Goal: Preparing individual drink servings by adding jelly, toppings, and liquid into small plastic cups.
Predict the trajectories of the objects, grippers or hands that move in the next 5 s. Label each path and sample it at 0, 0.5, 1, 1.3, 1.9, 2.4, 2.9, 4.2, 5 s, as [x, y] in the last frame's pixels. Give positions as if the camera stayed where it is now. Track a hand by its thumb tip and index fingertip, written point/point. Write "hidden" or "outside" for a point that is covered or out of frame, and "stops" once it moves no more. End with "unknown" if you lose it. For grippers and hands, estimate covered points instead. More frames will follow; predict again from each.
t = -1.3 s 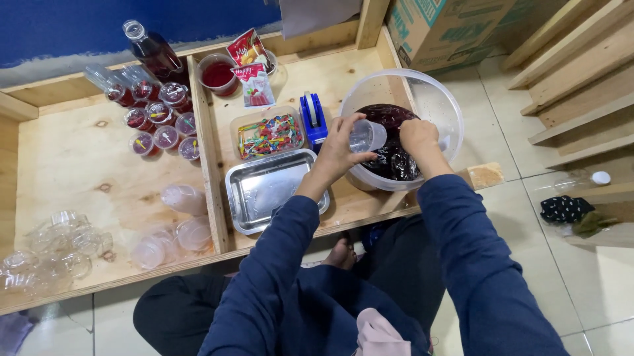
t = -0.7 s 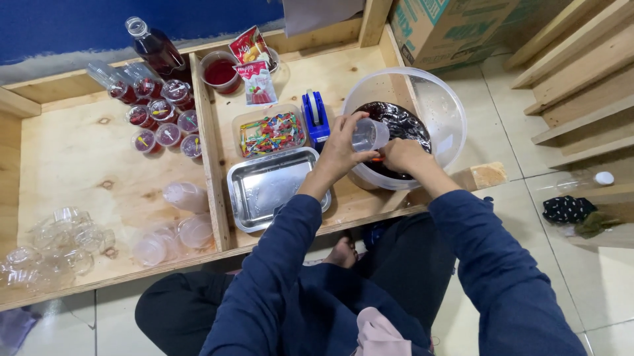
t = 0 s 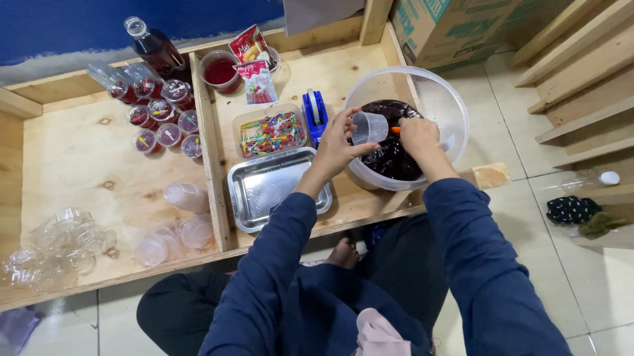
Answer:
small clear plastic cup: [369, 129] [368, 125] [368, 133] [356, 141] [343, 149] [323, 168] [284, 210] [280, 201] [289, 201]
orange plastic ladle: [394, 130] [389, 155] [379, 161] [379, 151] [373, 166] [385, 168] [374, 161] [359, 182] [303, 195]
left hand: [379, 147]/[358, 106] [378, 142]/[355, 105] [377, 150]/[355, 114] [365, 158]/[341, 125] [353, 167]/[328, 135] [333, 181]/[308, 155] [294, 221]/[274, 197] [289, 212]/[264, 181] [291, 200]/[262, 173]
right hand: [407, 133]/[403, 128] [402, 154]/[398, 153] [381, 162]/[380, 157] [377, 153]/[376, 146] [385, 189]/[384, 179] [412, 169]/[406, 164] [392, 159]/[393, 147] [421, 178]/[423, 167] [329, 199]/[328, 192]

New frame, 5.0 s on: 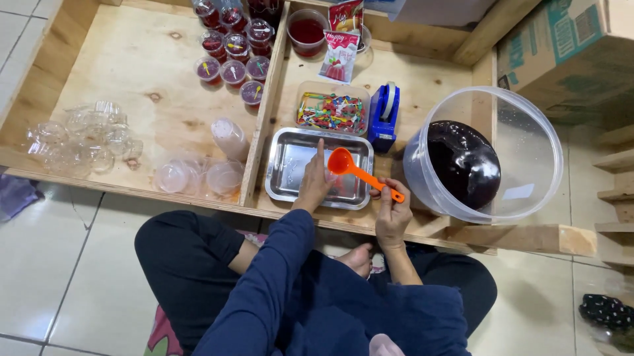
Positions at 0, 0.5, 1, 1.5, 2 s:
small clear plastic cup: [333, 178] [330, 171] [330, 167] stops
orange plastic ladle: [362, 174] [352, 170] [348, 166] [426, 169] [461, 164]
left hand: [334, 178]/[320, 140] [335, 173]/[322, 136] [327, 175]/[320, 135] [332, 173]/[328, 145] [331, 180]/[309, 147]
right hand: [386, 187]/[388, 180] [362, 194]/[360, 187] [357, 196]/[352, 189] [471, 217]/[480, 208] [484, 169]/[486, 160]

